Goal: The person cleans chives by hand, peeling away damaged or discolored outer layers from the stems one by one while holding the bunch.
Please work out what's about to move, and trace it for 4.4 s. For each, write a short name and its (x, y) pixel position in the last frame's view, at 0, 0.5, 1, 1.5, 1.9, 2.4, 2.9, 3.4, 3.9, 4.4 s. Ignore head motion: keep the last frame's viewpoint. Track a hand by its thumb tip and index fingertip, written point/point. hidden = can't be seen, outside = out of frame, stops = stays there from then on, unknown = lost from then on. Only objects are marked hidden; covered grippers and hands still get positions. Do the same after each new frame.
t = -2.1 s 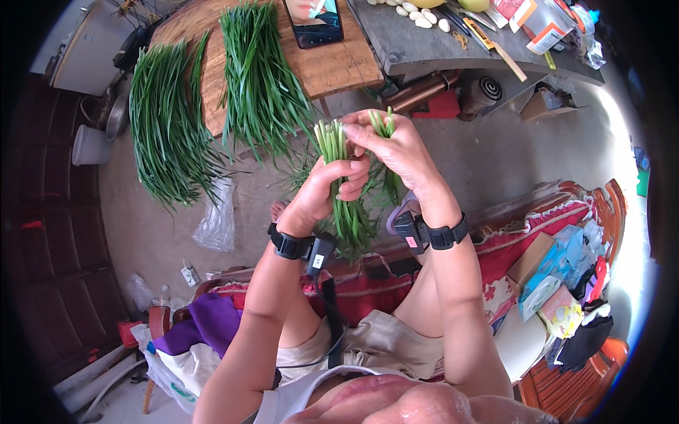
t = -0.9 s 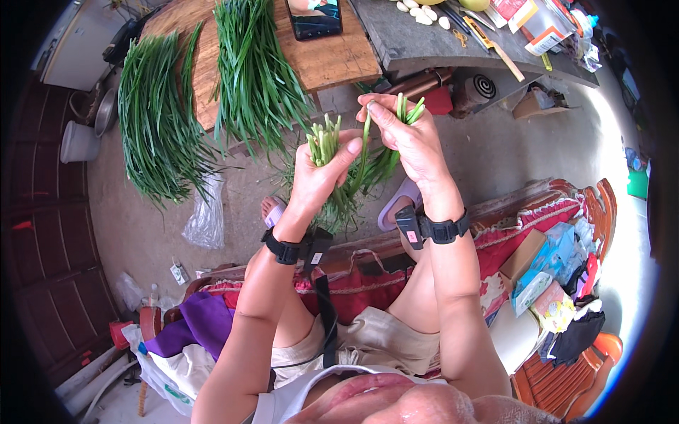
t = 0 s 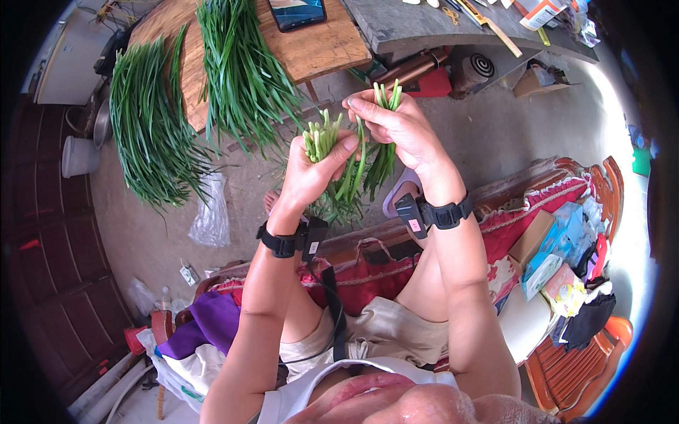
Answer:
thick bunch of green chives: (330, 166) (316, 156) (312, 164) (307, 165) (251, 158) (244, 160) (311, 169) (323, 171) (322, 164) (319, 169)
thin bunch of green chives: (385, 136) (372, 125) (356, 140) (356, 143) (411, 123) (478, 122) (369, 146) (376, 133) (389, 133) (381, 138)
left hand: (353, 140)/(358, 140) (337, 130)/(341, 128) (317, 121)/(321, 131) (301, 116)/(311, 125) (213, 120)/(225, 123) (206, 126)/(220, 127) (315, 119)/(312, 137) (331, 126)/(335, 136) (350, 146)/(351, 145) (347, 158)/(353, 147)
right hand: (355, 102)/(350, 105) (338, 124)/(343, 123) (333, 145)/(348, 148) (331, 137)/(335, 135) (389, 122)/(393, 128) (469, 64)/(466, 81) (327, 128)/(325, 127) (341, 114)/(341, 115) (357, 99)/(358, 110) (356, 102)/(352, 111)

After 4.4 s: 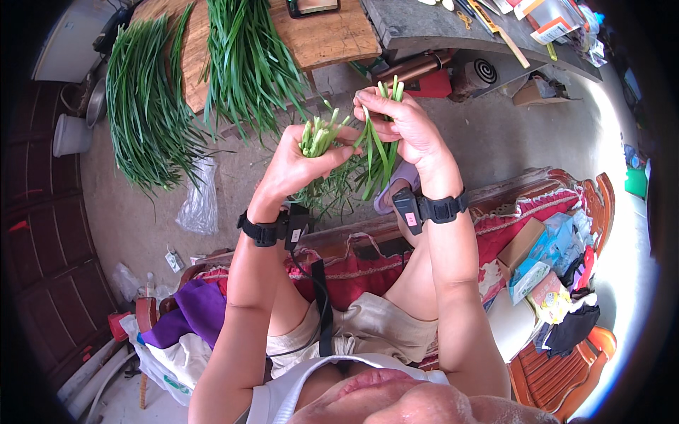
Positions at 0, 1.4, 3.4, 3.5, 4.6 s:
thick bunch of green chives: (320, 159) (276, 151) (326, 149) (324, 150) (317, 156)
thin bunch of green chives: (386, 134) (475, 113) (400, 122) (405, 119) (378, 124)
left hand: (350, 150)/(356, 140) (298, 135)/(302, 137) (354, 129)/(351, 132) (354, 131)/(351, 134) (330, 113)/(343, 121)
right hand: (364, 95)/(358, 103) (516, 72)/(499, 70) (398, 70)/(381, 87) (409, 66)/(390, 82) (341, 98)/(336, 111)

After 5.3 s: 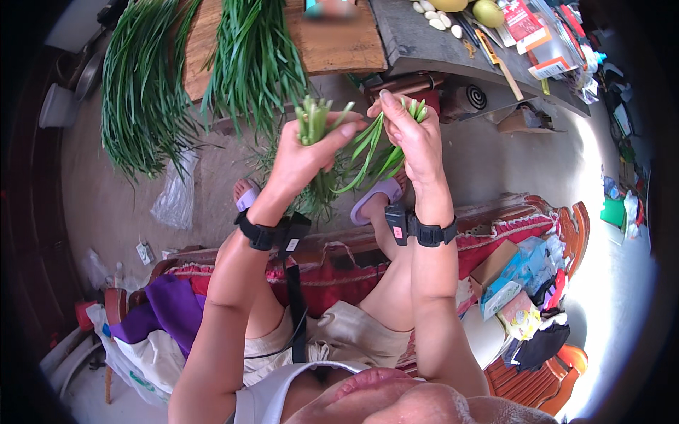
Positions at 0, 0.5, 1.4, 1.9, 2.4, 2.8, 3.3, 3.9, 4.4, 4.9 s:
thick bunch of green chives: (316, 151) (316, 154) (320, 154) (320, 155) (304, 157) (251, 145) (238, 140) (316, 150) (314, 151) (305, 149)
thin bunch of green chives: (398, 143) (386, 146) (384, 144) (374, 151) (401, 145) (463, 137) (451, 141) (380, 149) (369, 155) (380, 148)
left hand: (352, 126)/(355, 122) (348, 128)/(347, 136) (351, 144)/(344, 144) (350, 142)/(353, 134) (333, 139)/(338, 141) (261, 110)/(268, 111) (218, 99)/(215, 86) (357, 134)/(356, 124) (346, 125)/(347, 136) (341, 123)/(341, 122)
right hand: (388, 93)/(373, 114) (362, 101)/(358, 116) (353, 115)/(358, 125) (365, 104)/(359, 126) (431, 89)/(415, 102) (520, 109)/(511, 115) (506, 102)/(498, 109) (388, 94)/(373, 112) (372, 101)/(360, 120) (385, 98)/(374, 118)

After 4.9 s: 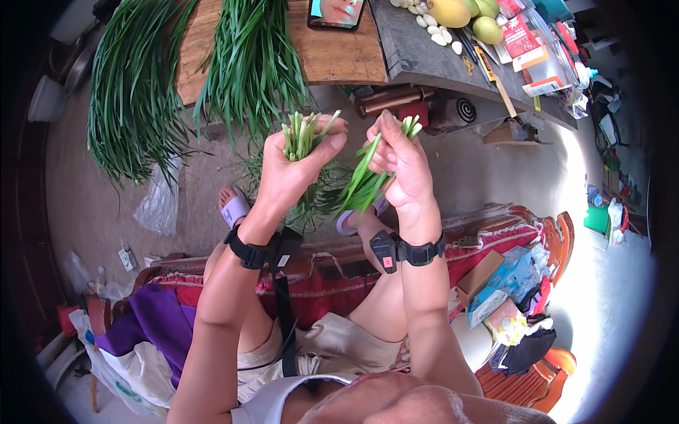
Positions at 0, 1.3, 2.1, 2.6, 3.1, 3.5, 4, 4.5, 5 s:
thick bunch of green chives: (302, 161) (314, 167) (313, 167) (265, 158) (227, 157) (270, 172) (299, 179) (282, 165) (270, 154)
thin bunch of green chives: (380, 164) (378, 162) (387, 159) (460, 150) (466, 149) (430, 144) (364, 165) (396, 151) (437, 154)
left hand: (342, 137)/(340, 135) (340, 149)/(340, 143) (343, 150)/(343, 149) (293, 144)/(293, 150) (221, 108)/(224, 116) (284, 126)/(289, 132) (325, 146)/(329, 149) (288, 119)/(301, 128) (255, 105)/(268, 104)
right hand: (389, 114)/(375, 133) (352, 125)/(350, 138) (370, 120)/(363, 121) (502, 120)/(488, 114) (521, 139)/(509, 129) (476, 105)/(454, 106) (339, 123)/(329, 119) (413, 99)/(395, 106) (468, 108)/(448, 109)

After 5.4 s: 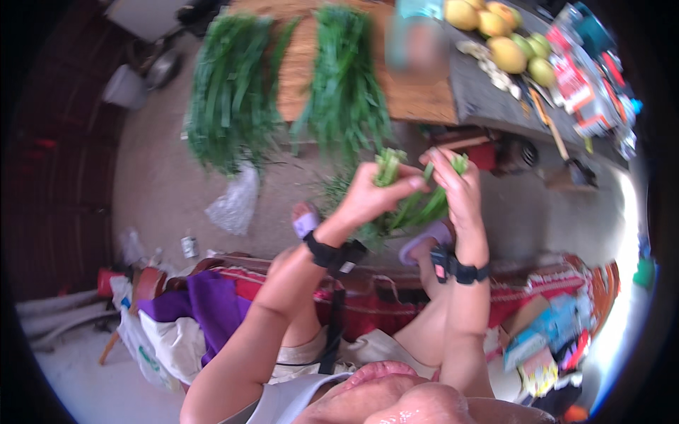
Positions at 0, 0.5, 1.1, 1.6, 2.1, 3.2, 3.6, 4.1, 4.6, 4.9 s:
left hand: (418, 181)/(420, 180) (409, 180)/(414, 176) (413, 186)/(413, 180) (414, 187)/(413, 185) (412, 193)/(409, 182) (409, 186)/(412, 188) (409, 185)/(412, 184) (417, 190)/(416, 185) (407, 194)/(406, 188) (405, 188)/(404, 186)
right hand: (435, 152)/(424, 161) (424, 155)/(416, 166) (428, 154)/(416, 173) (423, 156)/(419, 173) (419, 161)/(419, 172) (423, 160)/(423, 172) (435, 154)/(429, 167) (430, 154)/(424, 167) (420, 161)/(419, 174) (442, 150)/(435, 164)

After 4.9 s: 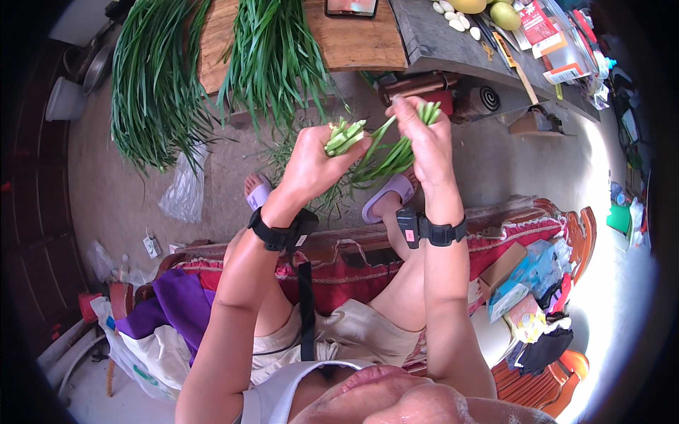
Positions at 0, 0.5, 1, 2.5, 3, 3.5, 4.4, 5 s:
thick bunch of green chives: (338, 155) (280, 144) (235, 142) (338, 158) (340, 158) (336, 155) (331, 157) (327, 158)
thin bunch of green chives: (406, 143) (481, 141) (487, 141) (402, 146) (405, 145) (399, 147) (436, 140) (401, 146)
left hand: (358, 145)/(357, 143) (307, 134)/(307, 140) (233, 100)/(237, 100) (363, 157)/(365, 144) (362, 153)/(360, 141) (364, 148)/(365, 142) (354, 143)/(353, 147) (357, 129)/(362, 133)
right hand: (398, 99)/(391, 115) (518, 100)/(502, 102) (538, 114)/(522, 113) (379, 105)/(381, 128) (376, 108)/(397, 135) (373, 110)/(374, 129) (461, 87)/(439, 98) (407, 91)/(392, 121)

